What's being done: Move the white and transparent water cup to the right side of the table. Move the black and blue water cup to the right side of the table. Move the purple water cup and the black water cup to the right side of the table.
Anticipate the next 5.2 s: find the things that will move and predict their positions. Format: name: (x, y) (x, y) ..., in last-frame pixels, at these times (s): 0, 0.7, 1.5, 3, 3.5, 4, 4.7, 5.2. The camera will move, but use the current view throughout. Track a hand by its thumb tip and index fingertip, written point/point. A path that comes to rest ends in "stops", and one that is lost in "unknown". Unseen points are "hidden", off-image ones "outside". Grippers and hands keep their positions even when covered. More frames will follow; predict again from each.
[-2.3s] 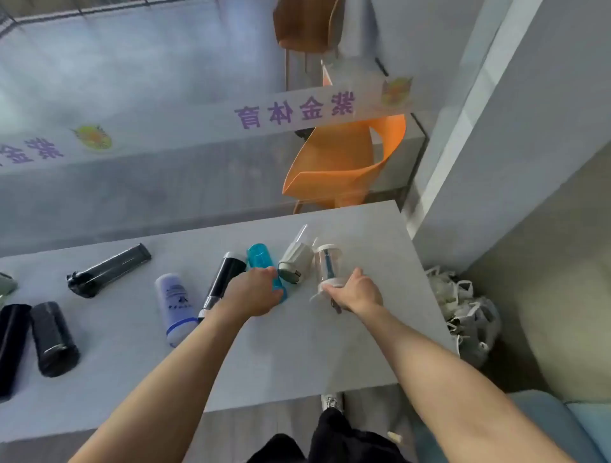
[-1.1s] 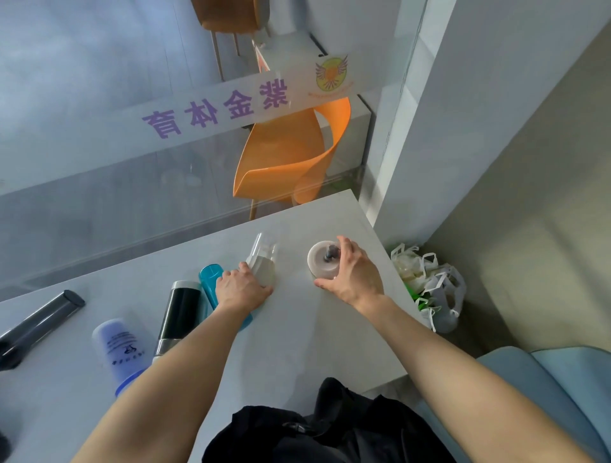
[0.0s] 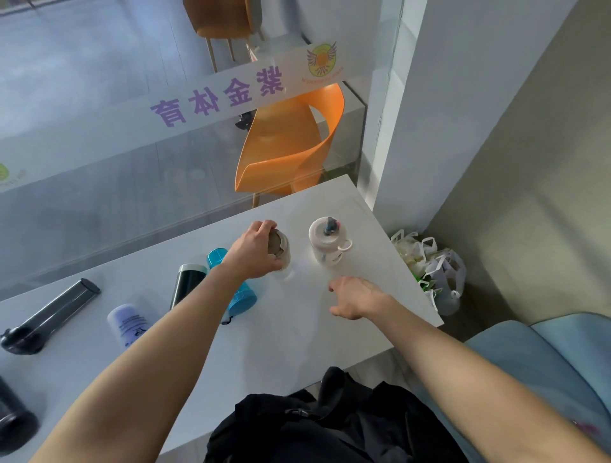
black thermos with silver band: (187, 284) (187, 284) (189, 297) (184, 295) stops
lavender cup with blue-trimmed lid: (129, 326) (129, 326) (129, 326) (129, 326) (138, 333) (85, 332) (81, 319) (95, 323)
left hand: (286, 260)/(277, 224) (197, 321)/(173, 321) (201, 331)/(179, 323) (129, 346)/(124, 306) (68, 403)/(64, 374) (29, 404)/(38, 376) (11, 389)/(16, 365) outside
right hand: (334, 305)/(336, 288) (221, 304)/(248, 281) (217, 287)/(237, 254) (212, 375)/(220, 350) (138, 368)/(169, 334) (75, 353)/(100, 311) (58, 346)/(84, 293) (20, 361)/(13, 336)

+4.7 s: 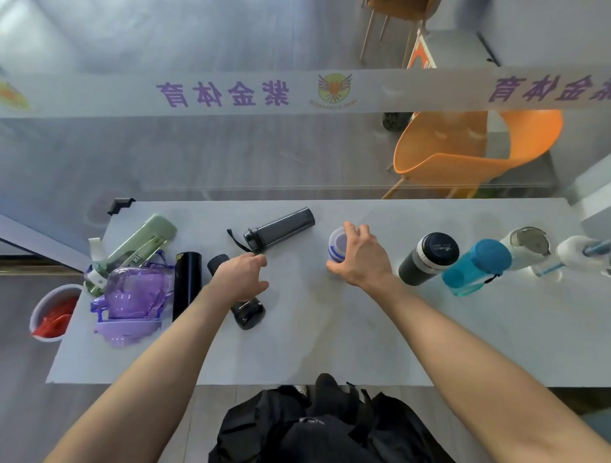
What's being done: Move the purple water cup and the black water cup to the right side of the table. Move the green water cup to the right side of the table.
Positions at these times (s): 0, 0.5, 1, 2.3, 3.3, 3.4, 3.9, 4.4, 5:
short smoky black bottle: (235, 291) (235, 291) (235, 291) (233, 287) (250, 264) (253, 264) (248, 258) stops
left hand: (266, 280)/(263, 261) (225, 264)/(222, 248) (195, 262)/(196, 248) (239, 320)/(263, 302) (258, 271)/(251, 236) (260, 271)/(253, 234) (218, 286)/(211, 240) (136, 335)/(134, 305) (115, 346)/(130, 313)
right hand: (326, 261)/(348, 224) (269, 259)/(264, 236) (253, 246)/(246, 216) (295, 328)/(306, 314) (295, 332)/(304, 313) (297, 333)/(306, 314) (274, 331)/(283, 313) (183, 330)/(206, 312) (175, 307)/(206, 297)

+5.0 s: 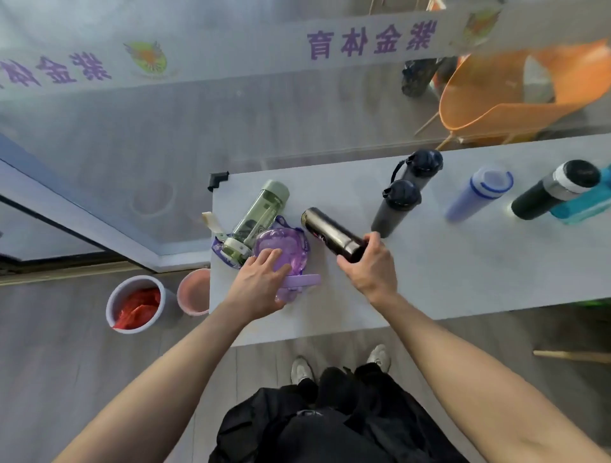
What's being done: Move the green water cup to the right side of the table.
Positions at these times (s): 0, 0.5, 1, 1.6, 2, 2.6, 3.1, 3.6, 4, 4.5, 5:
tall glossy black thermos: (333, 235) (355, 231) stops
purple jug with lanyard: (284, 260) (282, 259) (284, 263) (279, 260) (278, 257) (276, 255) (282, 257) (275, 253) (266, 258) (271, 259) (269, 266)
green translucent bottle: (254, 222) (254, 222) (254, 222) (257, 218) (255, 213) (282, 157) stops
left hand: (289, 300)/(288, 270) (289, 296)/(289, 267) (267, 257)/(258, 251) (245, 259)/(227, 246) (247, 254)/(227, 235) (289, 145)/(269, 124) (291, 157)/(282, 126) (256, 213)/(258, 217) (259, 289)/(256, 270) (260, 319)/(260, 316) (248, 247)/(242, 250)
right hand: (338, 257)/(363, 245) (347, 228)/(368, 202) (331, 222)/(335, 202) (291, 290)/(282, 270) (309, 279)/(287, 263) (303, 272)/(289, 258) (309, 279)/(295, 259) (291, 277)/(277, 266) (288, 258)/(275, 254) (312, 276)/(306, 274) (311, 272)/(299, 256)

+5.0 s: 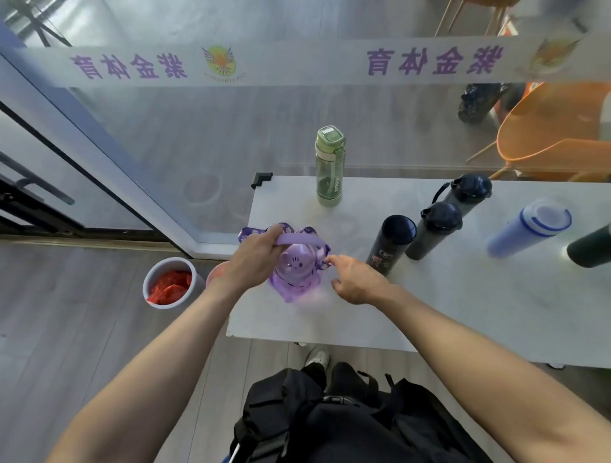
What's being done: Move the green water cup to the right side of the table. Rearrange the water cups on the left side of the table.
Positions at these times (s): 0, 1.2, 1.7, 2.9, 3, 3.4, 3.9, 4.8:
purple jug with lanyard: (296, 265) (289, 263) (268, 245) stops
left hand: (279, 244)/(273, 246) (271, 226)/(264, 216) (377, 251)/(370, 243) outside outside outside outside outside
right hand: (335, 280)/(326, 263) (330, 283)/(333, 270) (422, 312)/(422, 292) outside outside outside outside outside

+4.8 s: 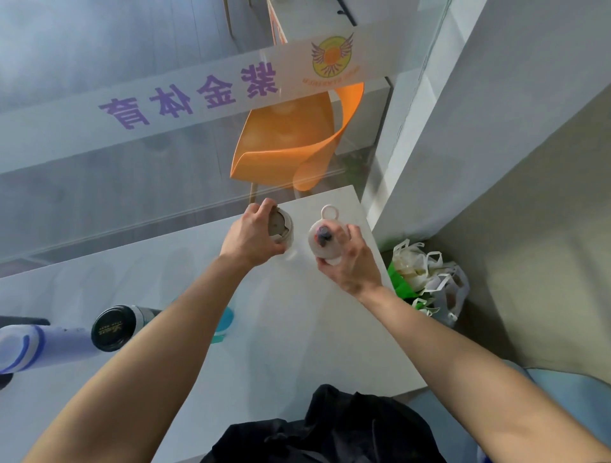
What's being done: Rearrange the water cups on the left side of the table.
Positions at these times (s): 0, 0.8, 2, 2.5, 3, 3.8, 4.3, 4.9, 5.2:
white bottle with blue straw: (327, 240) (336, 197) stops
transparent bottle with metal lid: (280, 227) (291, 202) stops
teal blue bottle: (221, 322) (221, 322) (221, 322) (211, 296) (227, 228) stops
black thermos with silver band: (124, 327) (124, 327) (124, 327) (148, 319) (162, 262) (166, 245) (171, 236) (169, 240) (164, 239)
left hand: (289, 248)/(275, 208) (300, 222)/(289, 183) (168, 256)/(164, 250) (152, 339)/(147, 296) (166, 276)/(150, 240) (169, 257)/(163, 219) (172, 250)/(164, 208) (173, 262)/(159, 197) (121, 275)/(105, 237)
right hand: (319, 260)/(327, 223) (332, 215)/(341, 184) (213, 316)/(222, 276) (201, 324)/(191, 279) (213, 241)/(225, 201) (216, 248)/(254, 196) (242, 313)/(252, 294) (240, 314)/(248, 295) (216, 322)/(224, 302)

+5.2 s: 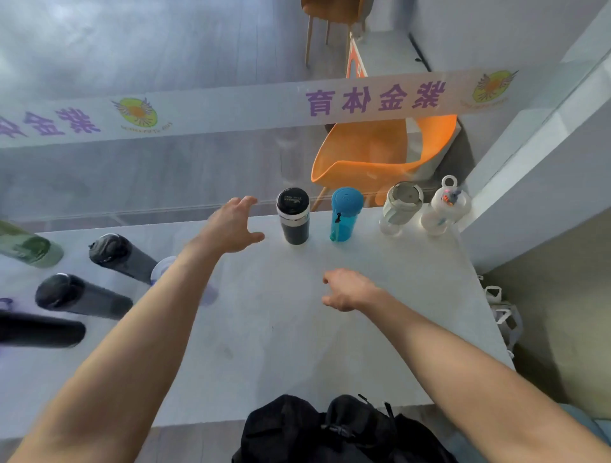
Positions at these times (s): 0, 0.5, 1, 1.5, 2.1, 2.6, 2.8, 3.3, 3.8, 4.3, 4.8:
lavender cup with blue-trimmed lid: (180, 278) (180, 278) (185, 274) (232, 219) stops
smoky black bottle with wrist strap: (122, 257) (122, 257) (127, 262) (163, 233) (168, 233) (170, 231) (175, 231) (186, 227) (185, 226) (185, 227) (179, 228)
left hand: (265, 235)/(253, 201) (143, 279)/(135, 250) (128, 273)/(124, 235) (160, 240)/(160, 214) (165, 239)/(168, 211) (168, 238)/(167, 208) (173, 238)/(173, 208) (181, 233)/(190, 204) (176, 231)/(191, 202) (180, 235)/(191, 202) (177, 243)/(184, 194)
right hand: (326, 295)/(329, 281) (225, 306)/(230, 277) (173, 293)/(182, 249) (221, 229)/(241, 199) (215, 236)/(244, 191) (229, 262)/(253, 221) (234, 259)/(252, 239) (225, 293)/(236, 281) (227, 295)/(237, 283) (223, 298)/(234, 286) (217, 300)/(229, 287)

